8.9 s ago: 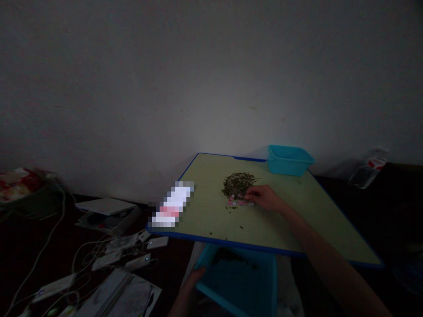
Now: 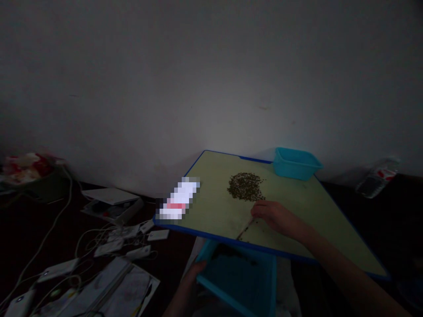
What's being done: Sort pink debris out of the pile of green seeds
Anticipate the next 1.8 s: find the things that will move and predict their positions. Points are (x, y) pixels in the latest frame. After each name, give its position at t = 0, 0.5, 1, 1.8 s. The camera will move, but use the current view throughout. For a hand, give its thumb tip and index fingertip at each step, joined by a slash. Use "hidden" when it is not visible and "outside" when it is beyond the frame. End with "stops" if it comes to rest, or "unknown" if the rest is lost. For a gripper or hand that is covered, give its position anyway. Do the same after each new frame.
clear plastic scraper with pink pattern: (248, 226) (255, 228) (276, 222) (255, 236)
blue plastic basket: (238, 277) (241, 279) (243, 279) (247, 281)
left hand: (201, 258)/(209, 262) (204, 259)/(210, 259) (207, 260)/(212, 259) (210, 260)/(214, 257)
right hand: (262, 215)/(253, 220) (268, 217)/(261, 223) (283, 226)/(276, 224) (268, 241)/(258, 238)

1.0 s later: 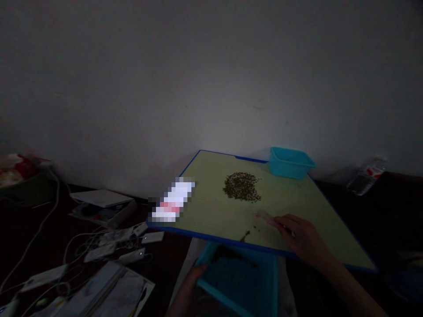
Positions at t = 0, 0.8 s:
clear plastic scraper with pink pattern: (271, 221) (250, 235)
right hand: (278, 224)/(271, 223) (263, 240)/(253, 237)

